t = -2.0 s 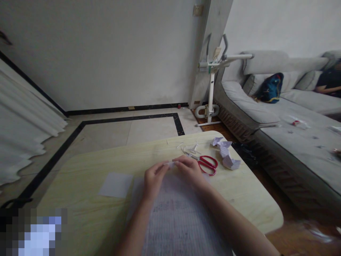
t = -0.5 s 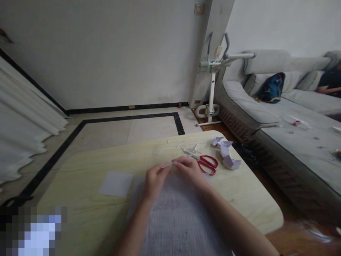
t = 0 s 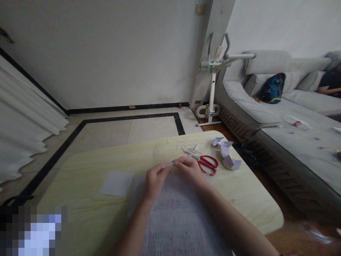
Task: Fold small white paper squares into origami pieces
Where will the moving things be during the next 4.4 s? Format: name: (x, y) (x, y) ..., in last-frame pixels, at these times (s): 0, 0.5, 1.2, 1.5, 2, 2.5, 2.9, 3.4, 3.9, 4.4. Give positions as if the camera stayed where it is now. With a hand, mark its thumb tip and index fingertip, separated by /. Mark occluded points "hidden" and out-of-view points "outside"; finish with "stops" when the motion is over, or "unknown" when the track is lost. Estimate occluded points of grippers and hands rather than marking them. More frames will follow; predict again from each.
small folded white paper: (169, 165) (169, 164) (171, 162) (173, 162) (174, 164) (175, 165) stops
left hand: (171, 166)/(172, 164) (169, 164)/(171, 167) (171, 166)/(173, 166) (172, 167)/(174, 168) (173, 168)/(174, 171) (173, 168)/(175, 173) (176, 170)/(175, 174) (174, 168)/(173, 176) (176, 171)/(174, 180) (174, 172)/(170, 182)
right hand: (175, 164)/(173, 165) (175, 164)/(175, 167) (173, 164)/(174, 166) (174, 165)/(174, 168) (175, 164)/(175, 166) (176, 164)/(179, 167) (178, 163)/(180, 166) (177, 165)/(181, 171) (178, 162)/(182, 167) (174, 167)/(177, 174)

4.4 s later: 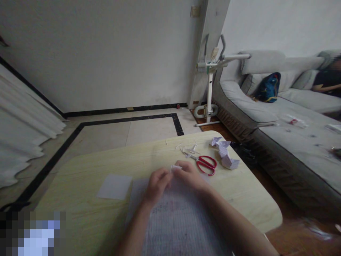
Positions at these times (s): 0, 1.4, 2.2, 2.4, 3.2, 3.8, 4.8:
left hand: (172, 173)/(169, 183) (170, 171)/(166, 182) (169, 170)/(166, 183) (168, 170)/(168, 182) (170, 170)/(170, 175) (171, 170)/(172, 173) (169, 168)/(167, 162)

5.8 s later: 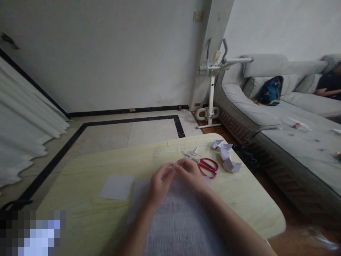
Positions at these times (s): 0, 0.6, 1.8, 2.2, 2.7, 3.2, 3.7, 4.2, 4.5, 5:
left hand: (174, 171)/(173, 165) (168, 171)/(171, 163) (169, 171)/(172, 170) (171, 170)/(174, 170) (170, 169)/(173, 170) (171, 170)/(173, 171) (175, 171)/(176, 171) (176, 172)/(174, 172) (168, 168)/(168, 168) (168, 169)/(169, 171)
right hand: (175, 166)/(176, 168) (174, 171)/(172, 166) (175, 170)/(176, 175) (175, 169)/(177, 176) (177, 170)/(177, 174) (174, 167)/(175, 171) (176, 164)/(176, 168) (175, 165)/(175, 167) (173, 169)/(175, 170) (172, 170)/(172, 173)

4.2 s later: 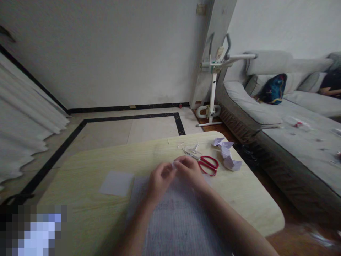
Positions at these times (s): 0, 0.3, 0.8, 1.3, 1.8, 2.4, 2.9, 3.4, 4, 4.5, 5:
left hand: (176, 169)/(174, 169) (168, 165)/(168, 165) (168, 166)/(169, 168) (170, 165)/(170, 166) (174, 167)/(175, 166) (176, 170)/(175, 174) (173, 172)/(172, 178) (170, 167)/(171, 172) (173, 167)/(173, 175) (176, 170)/(174, 177) (169, 165)/(170, 168)
right hand: (175, 163)/(175, 164) (173, 166)/(175, 168) (172, 167)/(172, 170) (173, 167)/(175, 171) (175, 162)/(175, 166) (175, 163)/(176, 168) (176, 163)/(178, 171) (174, 164)/(176, 172) (175, 162)/(177, 170) (175, 162)/(176, 166) (173, 167)/(174, 172)

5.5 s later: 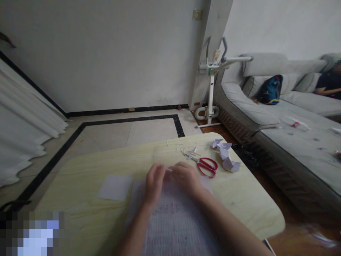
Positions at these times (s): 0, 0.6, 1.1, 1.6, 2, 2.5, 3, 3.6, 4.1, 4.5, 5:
left hand: (165, 166)/(166, 170) (170, 169)/(168, 167) (173, 170)/(174, 170) (170, 170)/(170, 175) (168, 171)/(170, 163) (170, 171)/(172, 171) (170, 170)/(172, 170) (169, 169)/(172, 170) (168, 169)/(171, 170) (168, 169)/(170, 170) (165, 166)/(167, 168)
right hand: (172, 172)/(168, 171) (172, 167)/(173, 171) (173, 166)/(173, 170) (173, 166)/(174, 168) (178, 166)/(181, 165) (175, 166)/(174, 168) stops

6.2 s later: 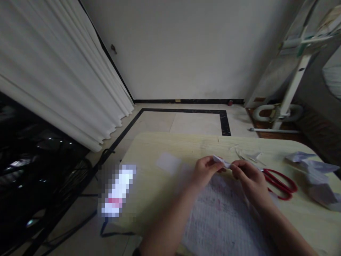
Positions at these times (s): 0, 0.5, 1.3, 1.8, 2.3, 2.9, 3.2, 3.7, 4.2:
small folded white paper: (223, 163) (223, 164) (226, 166) (227, 166) (230, 169) (230, 170) (229, 168) (231, 172) (226, 168)
left hand: (227, 164)/(225, 162) (223, 164)/(221, 163) (224, 165)/(223, 168) (223, 165)/(222, 170) (227, 169)/(222, 177) (227, 171)/(222, 179) (225, 168)/(220, 177) (219, 169)/(217, 169) (224, 169)/(219, 178)
right hand: (234, 166)/(234, 169) (227, 168)/(226, 167) (227, 167)/(226, 170) (228, 167)/(229, 173) (232, 172)/(233, 177) (230, 172)/(233, 177) (228, 174)/(226, 180) (226, 176)/(225, 180) (231, 174)/(227, 180)

